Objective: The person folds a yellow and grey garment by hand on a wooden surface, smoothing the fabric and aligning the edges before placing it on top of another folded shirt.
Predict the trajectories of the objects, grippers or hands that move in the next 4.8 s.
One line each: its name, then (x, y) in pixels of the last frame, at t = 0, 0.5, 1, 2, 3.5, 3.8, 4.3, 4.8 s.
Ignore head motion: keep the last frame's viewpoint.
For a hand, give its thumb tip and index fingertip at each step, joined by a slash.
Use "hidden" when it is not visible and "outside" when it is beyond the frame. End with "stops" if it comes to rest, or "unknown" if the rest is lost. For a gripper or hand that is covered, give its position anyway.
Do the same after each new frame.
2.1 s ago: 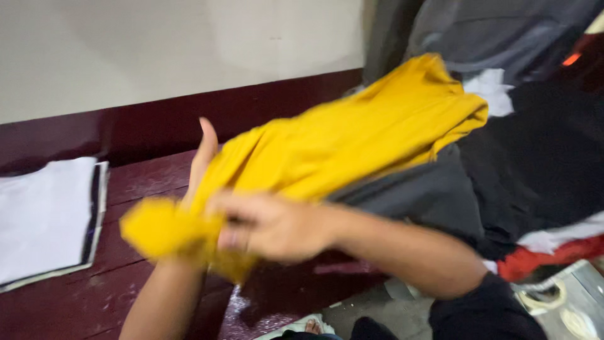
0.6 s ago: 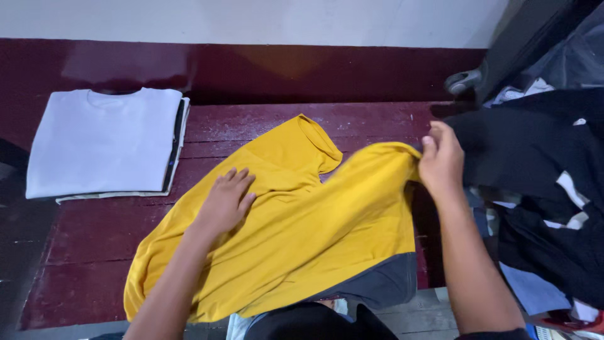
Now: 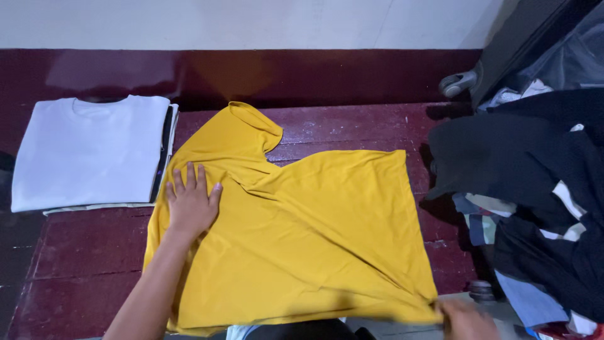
yellow and grey T-shirt: (293, 236) (288, 234) (292, 256) (300, 240) (288, 247) (295, 246) stops
left hand: (217, 187)/(198, 166) (220, 197)/(205, 177) (221, 219)/(210, 202) (247, 133)/(240, 133) (222, 202)/(212, 179) (217, 201)/(211, 176) (165, 278)/(154, 248) (209, 206)/(207, 190)
right hand: (456, 310)/(444, 292) (394, 239)/(395, 216) (402, 233)/(408, 210) (382, 183)/(392, 160) (378, 202)/(381, 180) (381, 195)/(384, 171) (393, 234)/(397, 206) (324, 184)/(322, 174)

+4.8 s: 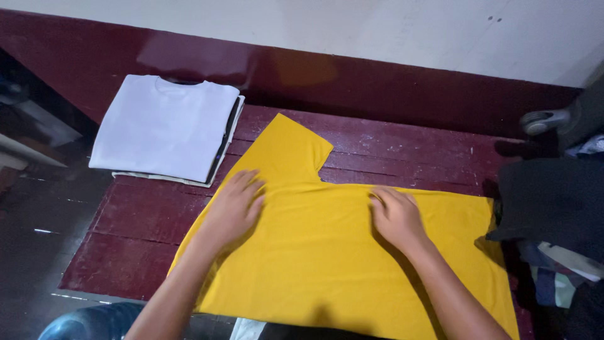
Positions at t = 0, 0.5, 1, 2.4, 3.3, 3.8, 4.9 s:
yellow and grey T-shirt: (335, 260) (341, 251) (337, 245) (336, 251) (334, 251) (328, 251) (338, 262)
left hand: (260, 199)/(260, 184) (287, 129)/(297, 116) (276, 127)/(281, 126) (279, 151)/(284, 138) (269, 160)/(278, 147) (256, 193)/(256, 184) (268, 211)/(269, 182)
right hand: (375, 200)/(374, 189) (327, 148)/(331, 139) (330, 156)/(324, 150) (323, 169)/(320, 164) (314, 174)/(313, 169) (317, 190)/(308, 184) (426, 226)/(434, 202)

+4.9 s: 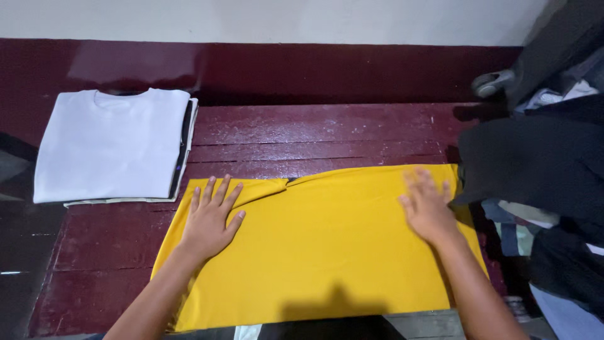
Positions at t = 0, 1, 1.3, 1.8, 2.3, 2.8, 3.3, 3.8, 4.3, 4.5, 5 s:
yellow and grey T-shirt: (321, 250) (326, 254) (324, 248) (323, 254) (326, 278) (314, 278) (321, 276) (319, 271) (325, 256) (327, 244) (325, 213)
left hand: (242, 214)/(239, 184) (226, 204)/(238, 173) (226, 205)/(226, 189) (207, 220)/(206, 211) (177, 286)/(203, 247) (233, 264)/(224, 235) (237, 251)/(228, 219) (227, 237)/(205, 211) (246, 204)/(229, 178) (250, 171)/(233, 148) (245, 134)/(224, 116)
right hand: (400, 199)/(404, 175) (428, 180)/(426, 156) (428, 173)/(426, 167) (453, 200)/(452, 194) (470, 285)/(463, 262) (341, 258)/(338, 226) (433, 233)/(447, 207) (414, 228)/(429, 202) (409, 192)/(419, 167) (409, 169)/(421, 146) (407, 132)/(421, 112)

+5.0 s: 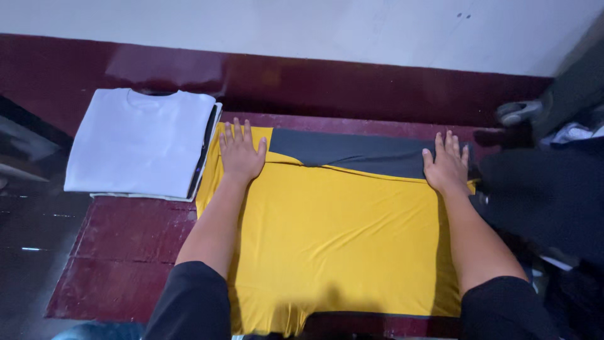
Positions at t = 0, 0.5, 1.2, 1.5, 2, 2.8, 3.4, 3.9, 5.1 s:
yellow and grey T-shirt: (335, 225) (341, 208) (342, 205) (345, 207) (342, 214) (333, 212) (328, 220) (329, 222) (332, 217)
left hand: (263, 139)/(245, 120) (267, 127)/(248, 108) (298, 157)/(292, 135) (271, 214)/(265, 186) (221, 256)/(209, 235) outside/(221, 326) outside outside (215, 331)/(210, 317)
right hand: (426, 151)/(441, 132) (429, 142)/(445, 124) (368, 169)/(374, 145) (431, 201)/(441, 177) (438, 235)/(448, 212) (306, 337)/(296, 329) (303, 333)/(298, 328) (300, 337)/(294, 325) (296, 310)/(289, 299)

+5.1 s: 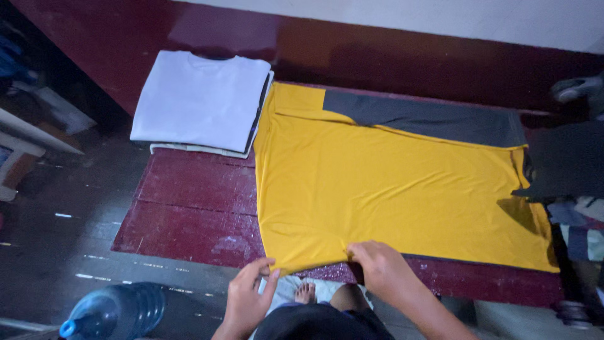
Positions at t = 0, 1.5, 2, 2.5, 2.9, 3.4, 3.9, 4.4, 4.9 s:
yellow and grey T-shirt: (392, 179) (363, 174) (396, 178) (386, 198) (387, 176) (378, 173) (383, 169) (375, 216) (369, 221)
left hand: (277, 276)/(273, 263) (296, 220)/(292, 193) (306, 232)/(309, 212) (281, 244)/(290, 237) (293, 171)/(284, 177) (281, 170)/(262, 159) (253, 182)/(252, 176) (242, 245)/(233, 244) (297, 213)/(288, 186)
right hand: (356, 262)/(350, 251) (343, 265)/(332, 233) (544, 279)/(537, 260) (549, 305)/(539, 295) (541, 209)/(540, 205) (519, 206)/(528, 209) (502, 205)/(519, 191) (503, 249)/(527, 228) (495, 246)/(509, 220)

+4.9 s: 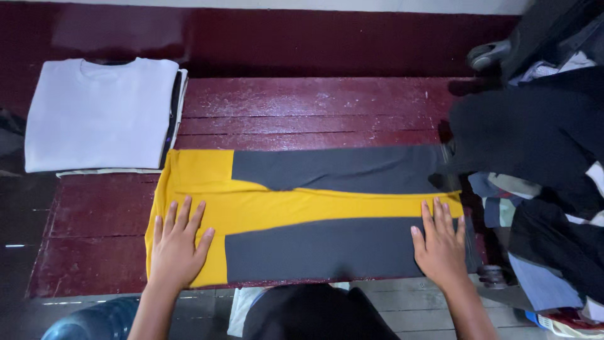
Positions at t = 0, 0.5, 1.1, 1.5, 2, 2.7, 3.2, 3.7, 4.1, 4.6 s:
yellow and grey T-shirt: (307, 212) (306, 226) (306, 229) (306, 230) (309, 229) (296, 226) (296, 226) (296, 226) (309, 234) (289, 224)
left hand: (211, 231)/(200, 202) (214, 203)/(207, 189) (207, 197)/(189, 169) (200, 205)/(180, 181) (201, 201)/(185, 178) (260, 219)/(257, 190) (273, 213)/(266, 186) (421, 183)/(428, 174) (457, 168)/(467, 162) (398, 158)/(409, 160)
right hand: (414, 228)/(426, 201) (394, 205)/(398, 185) (409, 189)/(423, 165) (377, 202)/(381, 176) (364, 197)/(372, 170) (371, 206)/(381, 179) (433, 227)/(451, 202) (486, 253)/(496, 236) (480, 257)/(492, 244) (441, 270)/(445, 256)

